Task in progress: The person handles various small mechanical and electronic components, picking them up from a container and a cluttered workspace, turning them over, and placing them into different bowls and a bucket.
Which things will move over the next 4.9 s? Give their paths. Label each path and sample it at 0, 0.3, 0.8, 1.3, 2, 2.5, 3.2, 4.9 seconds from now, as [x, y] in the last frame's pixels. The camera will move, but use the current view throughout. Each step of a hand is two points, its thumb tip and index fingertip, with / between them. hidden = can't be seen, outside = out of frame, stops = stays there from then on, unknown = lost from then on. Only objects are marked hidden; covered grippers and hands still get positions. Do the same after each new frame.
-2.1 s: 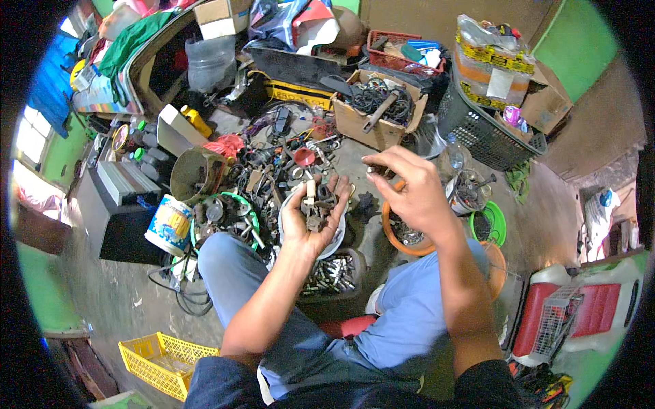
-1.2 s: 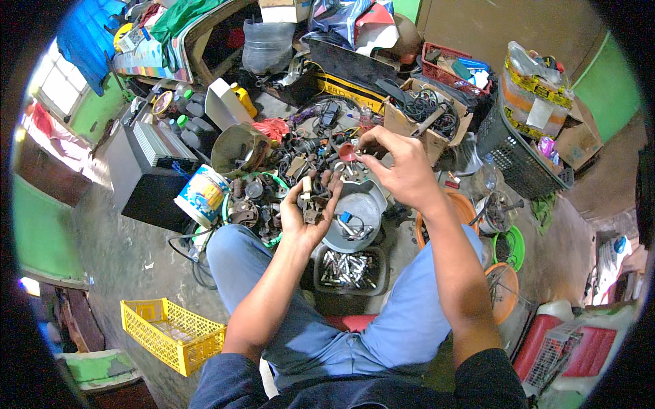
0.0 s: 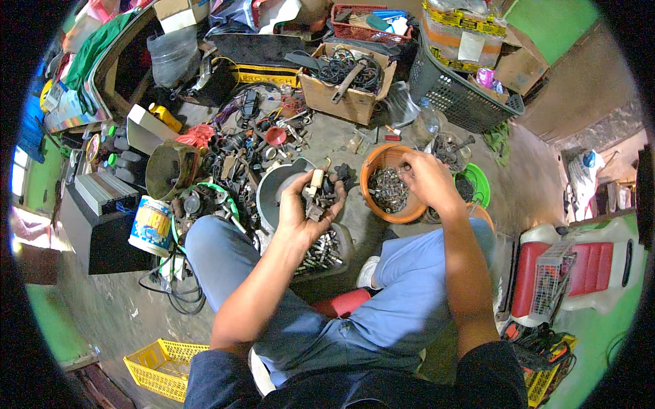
handful of rusty metal parts: [320, 198] [332, 198] [324, 205] [313, 195] [253, 211] [255, 207] [260, 209] [207, 259]
cream plastic connector: [317, 180] [330, 179] [326, 188] [337, 163] [293, 174] hidden hidden hidden
small dark metal piece: hidden hidden hidden hidden hidden [258, 178] [267, 174] [220, 215]
left hand: [309, 172]/[322, 167] [325, 173]/[336, 166] [318, 178]/[331, 175] [305, 169]/[324, 162] [242, 190]/[253, 182] [243, 188]/[256, 175] [248, 188]/[266, 174] [195, 258]/[197, 248]
right hand: [403, 175]/[406, 166] [383, 173]/[383, 164] [344, 194]/[332, 176] [348, 165]/[346, 154] [300, 172]/[301, 159] [272, 178]/[265, 168] [275, 181]/[274, 165] [218, 215]/[220, 209]

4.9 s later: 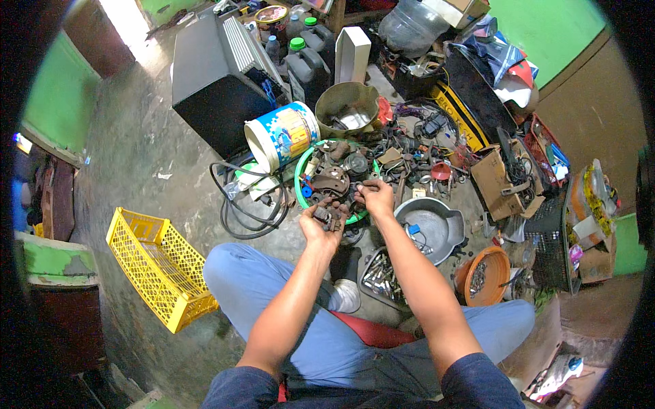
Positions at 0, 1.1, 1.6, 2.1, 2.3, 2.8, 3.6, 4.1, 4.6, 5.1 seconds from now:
handful of rusty metal parts: [327, 216] [453, 238] [455, 230] [455, 225] [456, 223] [452, 220] [450, 219] [451, 219] [434, 215] [387, 241]
short metal sleeve: hidden hidden hidden [485, 233] [485, 227] [497, 223] [511, 221] [520, 227] [511, 222] [442, 197]
left hand: [314, 203]/[327, 199] [447, 214]/[462, 218] [451, 210]/[467, 207] [452, 207]/[466, 205] [453, 205]/[467, 202] [448, 200]/[460, 198] [448, 199]/[459, 197] [449, 199]/[459, 197] [430, 195]/[441, 191] [383, 218]/[395, 221]
right hand: [359, 186]/[362, 183] [495, 255]/[495, 245] [481, 260]/[483, 245] [489, 238]/[491, 228] [488, 234]/[489, 224] [498, 230]/[510, 209] [510, 226]/[511, 218] [533, 224]/[507, 227] [510, 224]/[505, 216] [440, 203]/[444, 197]

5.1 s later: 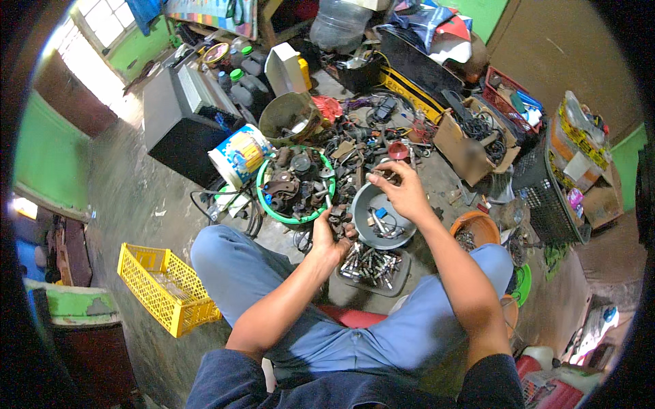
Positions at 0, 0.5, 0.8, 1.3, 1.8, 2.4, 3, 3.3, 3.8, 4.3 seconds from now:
handful of rusty metal parts: [339, 227] [294, 219] [293, 214] [316, 201] [377, 199] [414, 197] stops
short metal sleeve: [374, 173] [320, 192] hidden hidden hidden hidden hidden hidden hidden hidden
rusty bolt: hidden hidden hidden hidden hidden [427, 208] [433, 203] [442, 196] [444, 197] [458, 196]
left hand: [330, 206]/[342, 206] [274, 208]/[283, 205] [275, 204]/[284, 198] [304, 191]/[314, 179] [365, 184]/[384, 174] [409, 178]/[424, 176] [409, 177]/[426, 174] [409, 181]/[425, 177] [406, 181]/[422, 177] [404, 178]/[421, 176]
right hand: [370, 179]/[379, 172] [318, 191]/[325, 189] [312, 186]/[316, 183] [369, 189]/[366, 184] [406, 217]/[409, 206] [435, 215]/[439, 204] [440, 208]/[437, 198] [452, 200]/[446, 192] [460, 197]/[452, 193] [474, 193]/[466, 190]

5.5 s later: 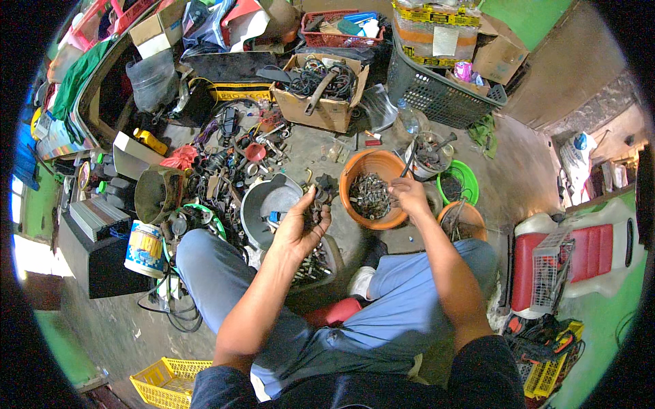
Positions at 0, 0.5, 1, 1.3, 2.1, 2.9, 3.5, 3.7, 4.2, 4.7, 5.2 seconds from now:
handful of rusty metal parts: [315, 215] [322, 216] [324, 213] [322, 218] [322, 217] [317, 216] [275, 230] [255, 239] [218, 265] [187, 279] [182, 269]
dark round metal fitting: hidden hidden [334, 199] [341, 201] [362, 177] [365, 177] [324, 174] [274, 178] [208, 215] [193, 243] hidden
left hand: [312, 187]/[318, 192] [322, 196]/[326, 190] [321, 197]/[328, 189] [328, 197]/[332, 191] [325, 198]/[329, 190] [318, 199]/[323, 191] [270, 210]/[280, 203] [248, 224]/[256, 215] [206, 259]/[210, 251] [175, 280]/[172, 273] [172, 270]/[169, 257]
right hand: [391, 189]/[392, 181] [378, 193]/[376, 186] [344, 213]/[340, 189] [344, 209]/[342, 189] [358, 179]/[356, 170] [353, 185]/[357, 172] [311, 179]/[314, 170] [263, 188]/[267, 177] [202, 224]/[207, 212] [191, 248]/[191, 237] [190, 241]/[187, 233]

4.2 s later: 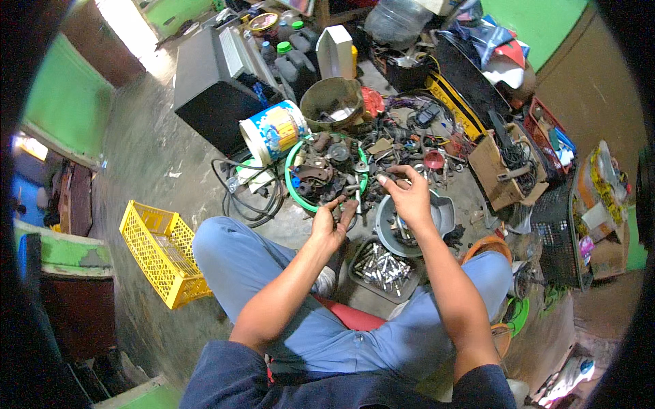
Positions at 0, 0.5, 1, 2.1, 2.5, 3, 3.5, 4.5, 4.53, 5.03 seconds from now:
handful of rusty metal parts: [339, 213] [300, 196] [310, 186] [442, 204] [418, 203] [411, 208] [460, 238] [468, 253] [467, 253] [459, 250]
dark round metal fitting: [390, 177] [333, 174] hidden hidden hidden hidden hidden hidden hidden hidden
tiny metal fastener: hidden hidden hidden [458, 226] [473, 219] [476, 223] [505, 266] hidden hidden hidden
U-shaped metal piece: hidden hidden hidden [445, 203] [423, 201] [415, 208] [463, 238] [478, 255] [478, 255] [496, 254]
small dark nut: hidden hidden hidden [432, 212] [409, 208] [402, 213] [453, 239] [462, 252] [462, 252] [458, 249]
left hand: [335, 198]/[344, 196] [287, 185]/[291, 178] [299, 178]/[306, 165] [441, 186]/[460, 175] [424, 186]/[440, 177] [416, 190]/[431, 185] [468, 223]/[475, 227] [475, 238]/[490, 240] [475, 239]/[490, 241] [473, 240]/[483, 237]
right hand: [381, 179]/[388, 173] [326, 176]/[335, 169] [341, 173]/[343, 165] [461, 226]/[464, 223] [477, 226]/[474, 218] [477, 231]/[479, 221] [505, 271]/[513, 268] [476, 269]/[492, 250] [476, 269]/[492, 249] [493, 262]/[501, 253]

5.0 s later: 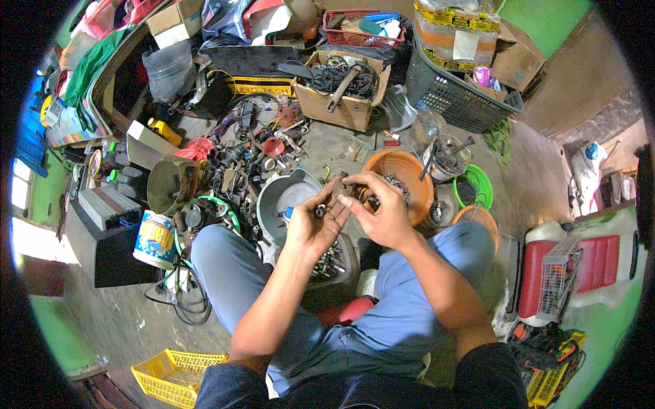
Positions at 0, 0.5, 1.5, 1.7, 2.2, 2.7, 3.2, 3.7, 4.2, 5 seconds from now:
handful of rusty metal parts: [321, 212] [330, 203] [400, 203] [395, 196] hidden hidden hidden hidden hidden hidden
U-shaped metal piece: [343, 190] [469, 136] [452, 153] hidden hidden hidden hidden hidden hidden hidden
small dark nut: [319, 212] hidden hidden hidden [358, 203] [365, 195] [355, 202] [356, 212] [350, 212] [358, 207]
left hand: [325, 193]/[338, 179] [330, 186]/[339, 178] [403, 192]/[404, 188] [402, 181]/[401, 177] [353, 203]/[355, 197] [335, 205]/[339, 190] [343, 203]/[346, 188] [346, 206]/[351, 192] [334, 200]/[340, 203] [347, 206]/[355, 203]
right hand: [347, 200]/[350, 183] [467, 139]/[470, 130] [449, 153]/[455, 149] [442, 152]/[443, 148] [368, 208]/[363, 195] [366, 200]/[364, 188] [363, 212]/[359, 198] [363, 219]/[365, 207] [366, 216]/[369, 208] [369, 209]/[370, 198]

